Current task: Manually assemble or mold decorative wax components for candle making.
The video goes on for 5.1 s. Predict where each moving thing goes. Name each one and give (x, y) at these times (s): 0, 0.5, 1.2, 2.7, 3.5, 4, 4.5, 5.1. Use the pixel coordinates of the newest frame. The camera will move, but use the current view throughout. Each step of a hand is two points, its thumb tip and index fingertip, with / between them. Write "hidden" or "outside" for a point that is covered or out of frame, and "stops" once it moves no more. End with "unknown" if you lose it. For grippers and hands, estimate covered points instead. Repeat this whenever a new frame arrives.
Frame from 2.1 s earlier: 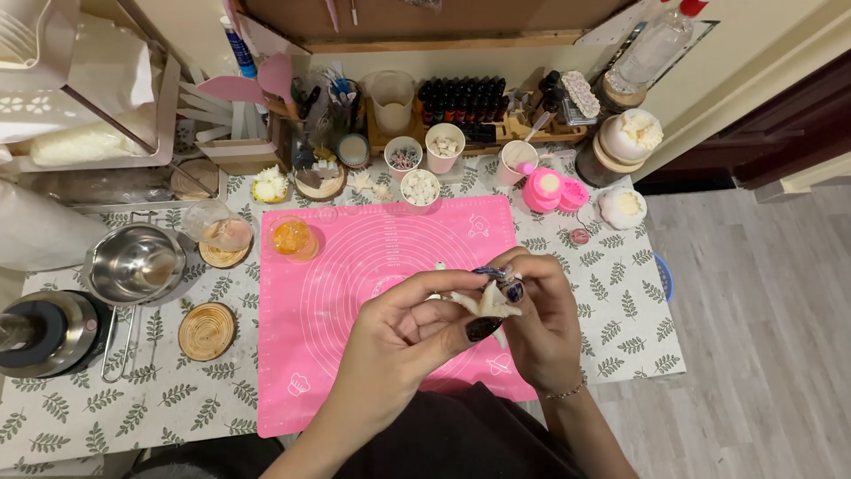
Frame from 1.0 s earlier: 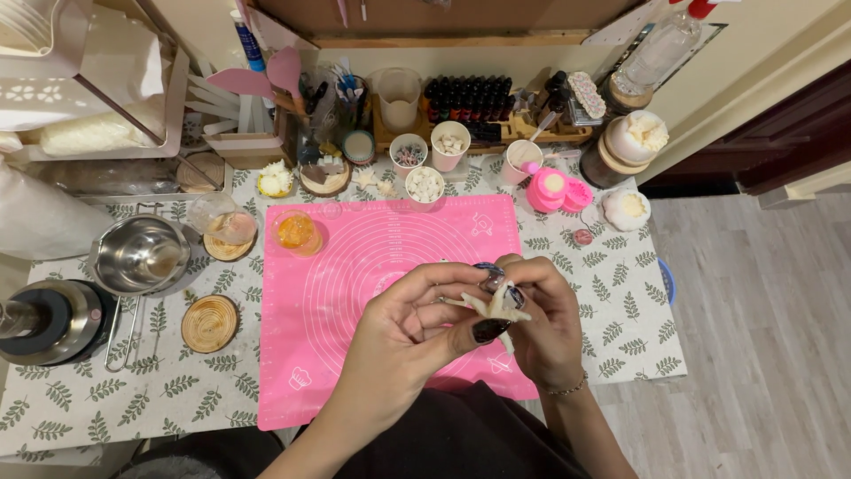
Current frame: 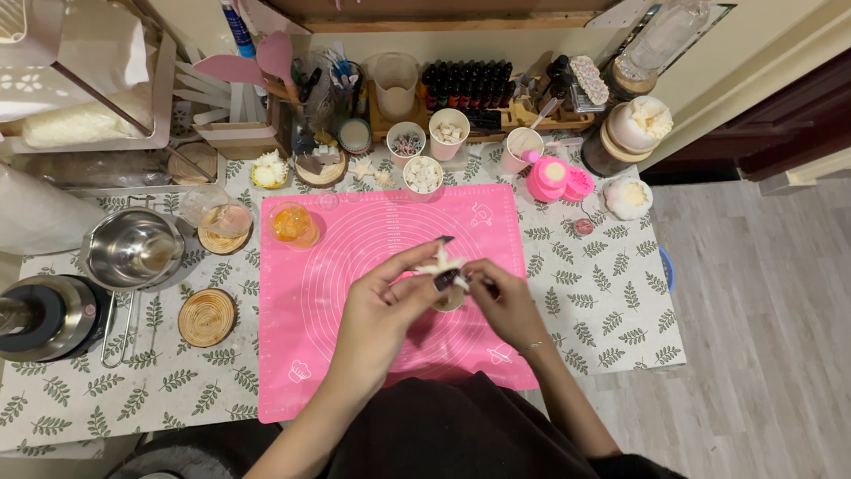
white wax starfish: (444, 267) (404, 242) (353, 260) (245, 308) (144, 350) (215, 297) (216, 319) (255, 300)
metal craft knife: hidden (515, 310) (504, 320) (348, 321) (229, 315) stops
left hand: (437, 285)/(440, 245) (376, 244)/(398, 231) (338, 269)/(352, 252) (216, 318)/(244, 301) (104, 366)/(142, 345) (179, 300)/(219, 284) (180, 322)/(215, 310) (222, 301)/(257, 292)
right hand: (471, 283)/(464, 273) (459, 296)/(467, 293) (458, 303)/(465, 297) (352, 298)/(352, 296) (305, 275)/(305, 268) (382, 260)/(389, 252) (384, 259)/(387, 258) (447, 292)/(450, 290)

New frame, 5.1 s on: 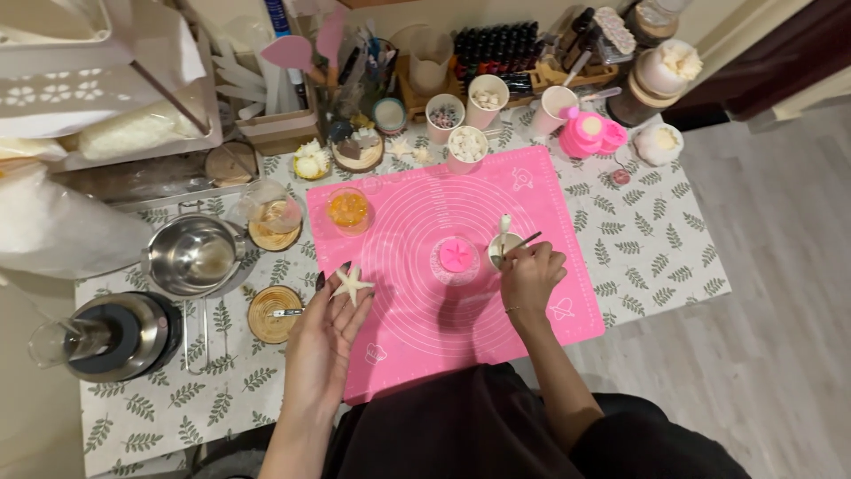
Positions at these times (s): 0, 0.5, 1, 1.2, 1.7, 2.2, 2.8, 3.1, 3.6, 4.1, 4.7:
white wax starfish: (350, 283) (374, 267) (439, 229) (478, 220) (516, 195) (464, 205) (425, 221) (411, 201) (410, 172) stops
paper cup with wax scraps and stirrer: (505, 251) (503, 253) (517, 251) (561, 231) (594, 186) (601, 186) (608, 178) stops
pink silicone starfish mold: (456, 255) (456, 255) (456, 255) (456, 255) (456, 255) (456, 255) (456, 255) (456, 255) (456, 255) (512, 242) (583, 224)
left hand: (323, 288)/(347, 276) (349, 274)/(369, 265) (420, 239)/(428, 232) (460, 224)/(467, 217) (503, 206)/(497, 189) (456, 218)/(447, 202) (416, 232)/(414, 219) (382, 236)/(376, 220) (351, 268)/(353, 252) (347, 246)/(354, 232) (404, 237)/(412, 228)
right hand: (507, 261)/(511, 257) (509, 257)/(512, 255) (540, 253)/(538, 247) (585, 235)/(582, 228) (620, 186)/(616, 182) (602, 188)/(604, 189) (444, 221)/(434, 218) (428, 197)/(424, 196) (418, 178)/(421, 173) (424, 236)/(441, 212) (560, 238)/(592, 215)

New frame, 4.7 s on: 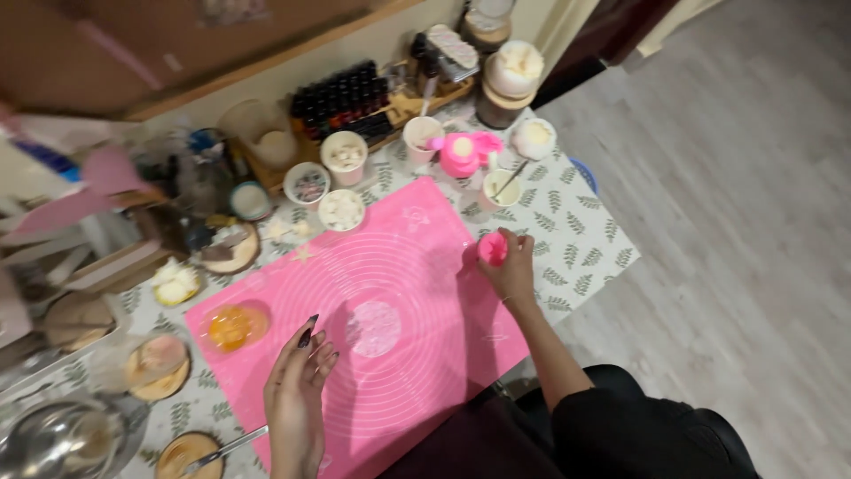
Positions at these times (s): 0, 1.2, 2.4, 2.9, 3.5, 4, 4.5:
pink silicone starfish mold: (493, 249) (532, 240) stops
round pink silicone mold: (460, 154) (455, 161) (480, 216) (450, 262) (427, 285) (416, 289) (419, 302)
round textured white wax piece: (463, 148) (456, 159) (477, 216) (448, 261) (425, 282) (415, 287) (417, 301)
left hand: (299, 349)/(310, 329) (424, 268)/(420, 256) (455, 232)/(448, 219) (422, 270)/(426, 259) (386, 291)/(404, 281) (380, 294)/(399, 304) (382, 293)/(389, 294)
right hand: (480, 261)/(502, 229) (455, 179)/(467, 144) (489, 245)/(470, 184) (477, 270)/(452, 235) (461, 282)/(432, 250) (443, 269)/(413, 250) (438, 283)/(403, 264)

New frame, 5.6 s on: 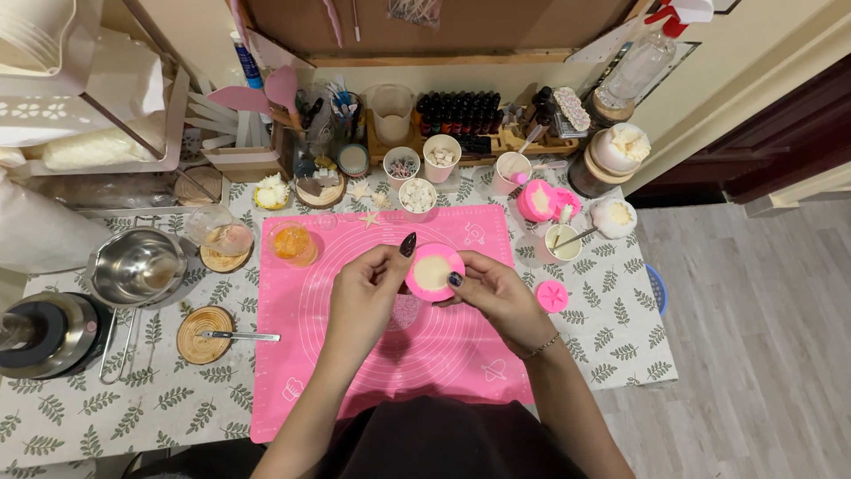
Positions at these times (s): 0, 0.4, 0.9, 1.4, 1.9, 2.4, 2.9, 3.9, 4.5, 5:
round pink silicone mold: (433, 273) (434, 280) (436, 286) (433, 287) (442, 281) (448, 300) (448, 299) (453, 305) (452, 308) (439, 294)
round textured white wax piece: (432, 273) (431, 281) (436, 287) (433, 289) (441, 282) (446, 300) (447, 299) (452, 304) (449, 307) (437, 293)
left hand: (407, 253)/(414, 263) (415, 252)/(417, 270) (421, 262)/(422, 278) (411, 259)/(422, 270) (423, 261)/(437, 262) (438, 270)/(444, 283) (443, 267)/(441, 282) (451, 270)/(447, 298) (449, 273)/(436, 312) (429, 260)/(433, 295)
right hand: (453, 282)/(436, 261) (450, 290)/(435, 267) (455, 287)/(441, 269) (456, 282)/(438, 271) (472, 273)/(457, 255) (475, 289)/(453, 268) (474, 287)/(455, 270) (476, 288)/(465, 267) (570, 252)/(571, 242) (566, 247)/(566, 248)

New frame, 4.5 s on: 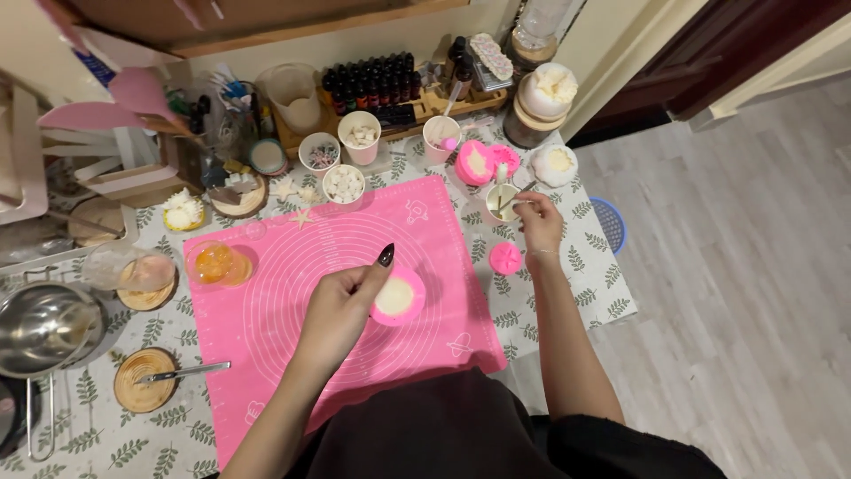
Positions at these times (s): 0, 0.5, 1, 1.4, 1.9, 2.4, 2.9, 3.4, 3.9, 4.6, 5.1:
round pink silicone mold: (396, 297) (379, 284) (374, 284) (358, 294) (376, 306) (372, 307) (366, 307) (370, 305) (369, 307) (363, 329) (364, 314)
round textured white wax piece: (394, 297) (377, 285) (374, 284) (358, 293) (379, 301) (377, 302) (371, 302) (375, 298) (369, 285) (359, 312) (402, 249)
left hand: (386, 262)/(381, 305) (361, 253)/(375, 287) (360, 261)/(373, 276) (343, 254)/(364, 279) (366, 270)/(372, 274) (353, 264)/(367, 299) (347, 267)/(368, 293) (348, 271)/(374, 277) (346, 278)/(367, 278) (347, 276)/(370, 289) (350, 280)/(369, 282)
right hand: (519, 207)/(518, 197) (513, 204)/(514, 203) (413, 265)/(398, 262) (401, 273)/(385, 279) (403, 272)/(394, 285) (402, 265)/(392, 285) (398, 266)/(389, 289) (401, 260)/(387, 287) (398, 277)/(378, 277) (380, 324)/(359, 270) (414, 263)/(399, 240)

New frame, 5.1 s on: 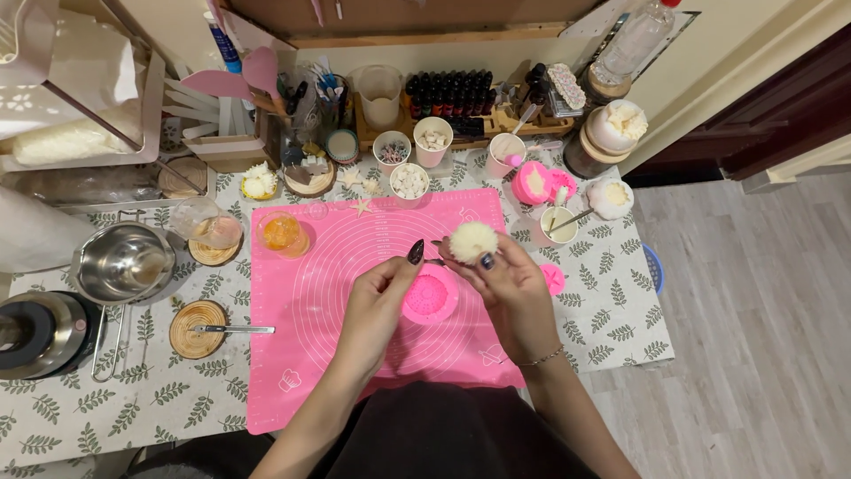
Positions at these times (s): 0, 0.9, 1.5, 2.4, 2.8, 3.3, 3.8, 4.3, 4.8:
round pink silicone mold: (428, 295) (402, 277) (321, 325) (375, 277) (498, 276) (568, 278) (579, 280) stops
round textured white wax piece: (472, 242) (459, 222) (385, 224) (382, 205) stops
left hand: (413, 265)/(427, 271) (378, 248)/(399, 259) (284, 306)/(313, 300) (338, 274)/(354, 276) (463, 281)/(469, 281) (501, 287)/(497, 283) (481, 259)/(451, 250) (453, 268)/(434, 255) (497, 252)/(475, 238)
right hand: (479, 258)/(465, 236) (482, 237)/(456, 227) (393, 223)/(387, 224) (405, 247)/(383, 253) (516, 280)/(514, 264) (577, 284)/(577, 279) (580, 174)/(578, 172) (543, 202)/(553, 176) (542, 192)/(562, 184)

